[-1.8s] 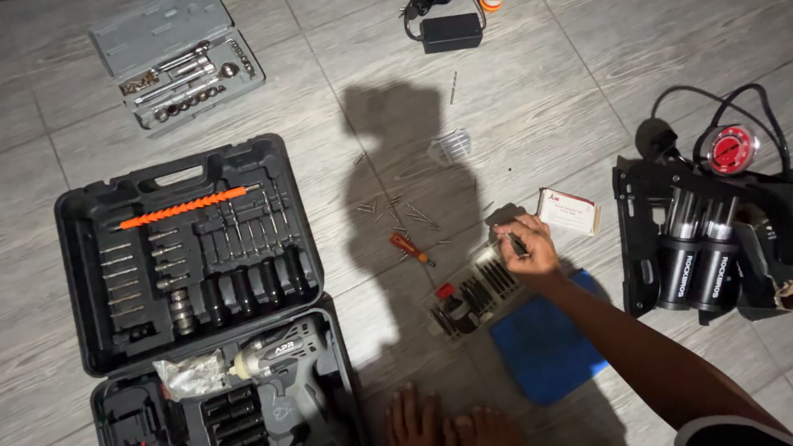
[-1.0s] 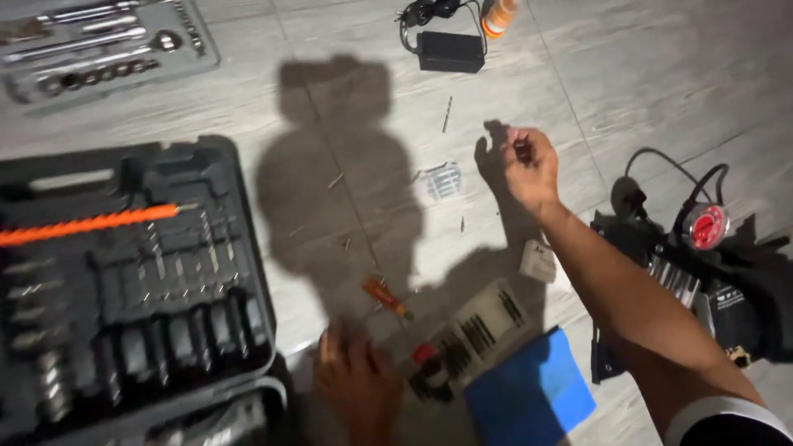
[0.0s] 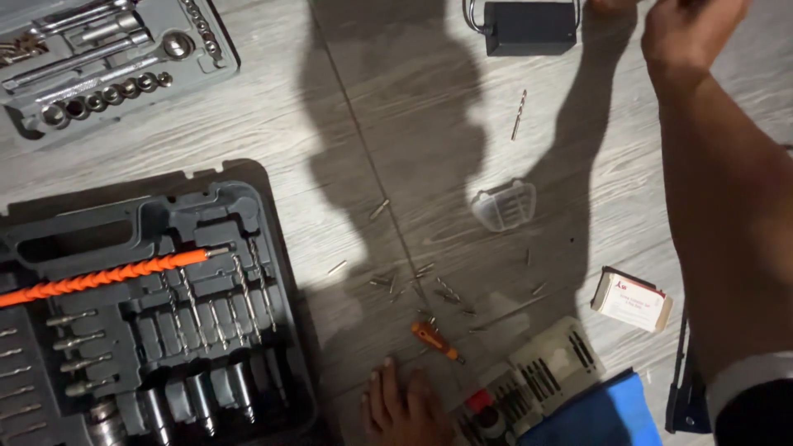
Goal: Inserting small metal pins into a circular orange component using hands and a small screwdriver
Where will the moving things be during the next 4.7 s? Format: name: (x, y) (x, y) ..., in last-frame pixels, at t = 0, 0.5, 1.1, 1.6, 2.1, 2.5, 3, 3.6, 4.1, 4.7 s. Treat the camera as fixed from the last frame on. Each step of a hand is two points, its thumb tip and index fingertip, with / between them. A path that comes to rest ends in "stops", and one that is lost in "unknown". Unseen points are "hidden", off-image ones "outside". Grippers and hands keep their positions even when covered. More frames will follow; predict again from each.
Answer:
round orange bit holder: (607, 4) (485, 182) outside outside outside outside outside outside outside outside
clear plastic cover with yellow loop: hidden (605, 269) outside outside outside outside outside outside outside outside
small orange screwdriver: (436, 341) (436, 341) (436, 341) (436, 341) (436, 341) (436, 341) (436, 341) (436, 341) (436, 341) (448, 402)
left hand: (420, 387)/(419, 372) (437, 399)/(420, 384) outside outside outside outside outside outside outside outside
right hand: outside (575, 184)/(572, 176) outside (497, 422)/(495, 422) (468, 417)/(467, 405) (480, 439)/(470, 427) outside/(476, 445) outside/(476, 441) (464, 354)/(462, 349) (470, 416)/(467, 403)

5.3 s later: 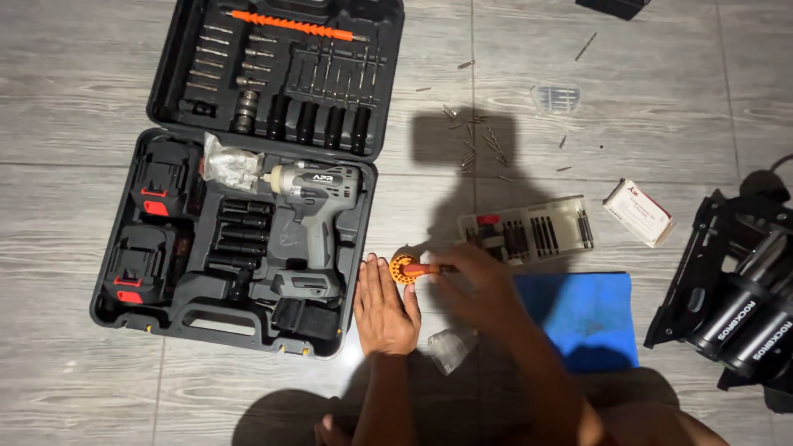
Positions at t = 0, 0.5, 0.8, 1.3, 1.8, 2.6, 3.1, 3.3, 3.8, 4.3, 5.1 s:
small orange screwdriver: (424, 269) (408, 263) (405, 264) (402, 248) stops
long metal drill bit: (496, 146) (496, 146) (496, 146) (496, 146) (496, 146) (503, 132) (479, 232) (477, 241) (463, 214) (398, 201) hidden
right hand: (432, 277)/(431, 261) (413, 279)/(411, 257) (409, 288)/(412, 250) (416, 271)/(418, 239) (519, 201)/(519, 188) (520, 156)/(521, 158) (479, 269)/(470, 248) (467, 265)/(471, 260) (467, 247)/(465, 230) (410, 231)/(411, 214) (288, 151)/(272, 156)

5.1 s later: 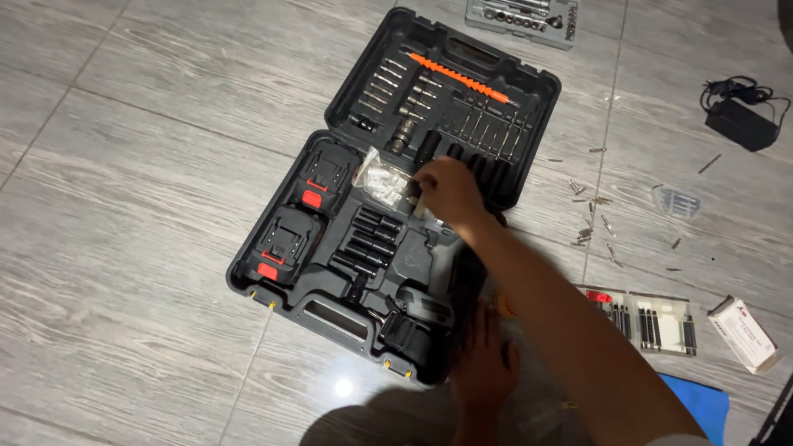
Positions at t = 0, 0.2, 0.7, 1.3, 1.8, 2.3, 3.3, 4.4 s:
small metal screwdriver bit: (616, 261) (616, 261) (616, 261) (616, 261) (616, 261) (620, 266) (549, 310) (547, 303)
left hand: (512, 342)/(491, 307) (512, 346)/(493, 308) (514, 344)/(497, 308) (518, 360)/(506, 317) (511, 350)/(495, 312) (517, 343)/(499, 308) stops
right hand: (431, 185)/(415, 185) (421, 182)/(411, 185) (416, 187)/(394, 173) (385, 199)/(383, 181) (558, 299)/(542, 283) (618, 274)/(616, 269) (552, 312)/(546, 307) (542, 324)/(549, 299)

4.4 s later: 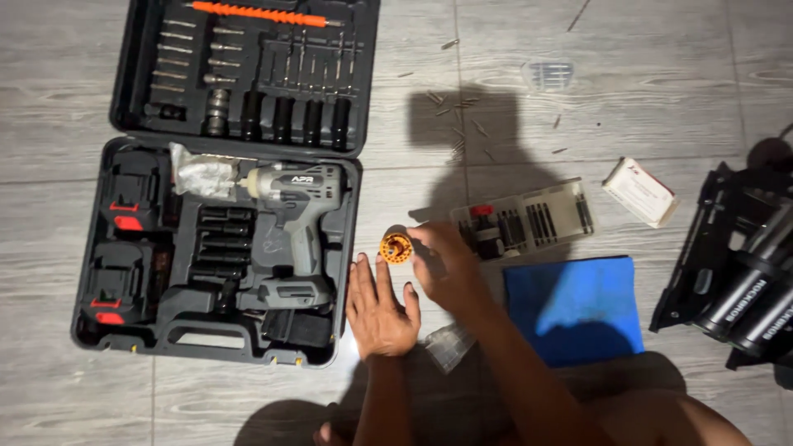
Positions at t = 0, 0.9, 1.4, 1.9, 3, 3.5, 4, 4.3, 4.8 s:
small metal screwdriver bit: (455, 156) (446, 172) (436, 246) (432, 254) (402, 259) (398, 256) hidden hidden hidden
right hand: (414, 259)/(413, 232) (454, 172)/(451, 172) (434, 255)/(443, 246) (431, 267)/(434, 234) (410, 258)/(404, 260) (403, 258)/(401, 261) (499, 174)/(496, 182) (488, 159)/(491, 155) (487, 174)/(484, 168)

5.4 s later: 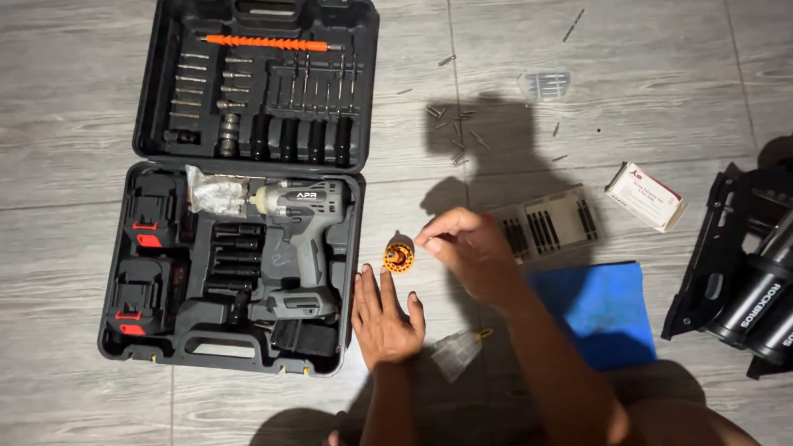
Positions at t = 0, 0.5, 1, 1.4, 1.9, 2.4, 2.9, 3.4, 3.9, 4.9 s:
small metal screwdriver bit: (418, 243) (399, 242) (395, 246) hidden hidden hidden hidden hidden hidden hidden
small metal screwdriver bit: (457, 156) (457, 156) (457, 156) (457, 156) (459, 146) (437, 221) (426, 276) (417, 267) (409, 265) (410, 263)
right hand: (429, 239)/(422, 241) (403, 240)/(398, 234) (399, 242)/(393, 246) (410, 242)/(402, 234) (465, 146)/(469, 150) (445, 223)/(442, 214) (431, 277)/(430, 268) (420, 272)/(422, 263) (412, 272)/(414, 264) (415, 269)/(412, 261)

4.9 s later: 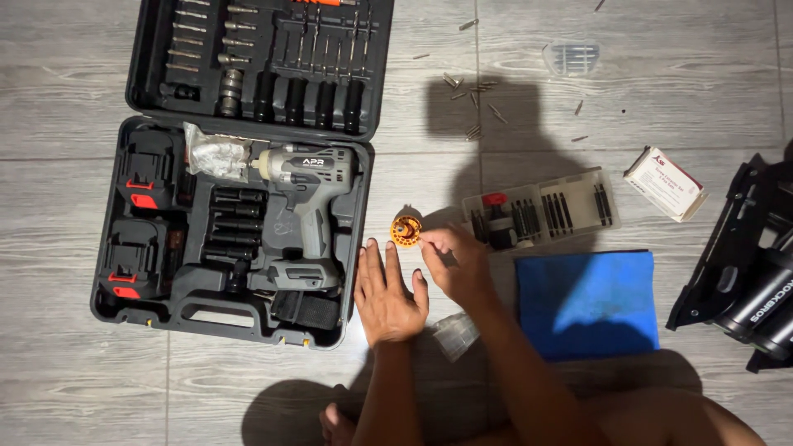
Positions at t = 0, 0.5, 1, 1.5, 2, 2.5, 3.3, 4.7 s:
small metal screwdriver bit: (473, 133) (473, 133) (473, 133) (477, 139) (475, 187) (459, 215) (423, 217) hidden
right hand: (423, 245)/(420, 237) (417, 248)/(420, 239) (502, 153)/(501, 147) (478, 142)/(479, 140) (479, 187)/(481, 170) (463, 231)/(462, 200) (432, 223)/(423, 213) (481, 175)/(468, 162)

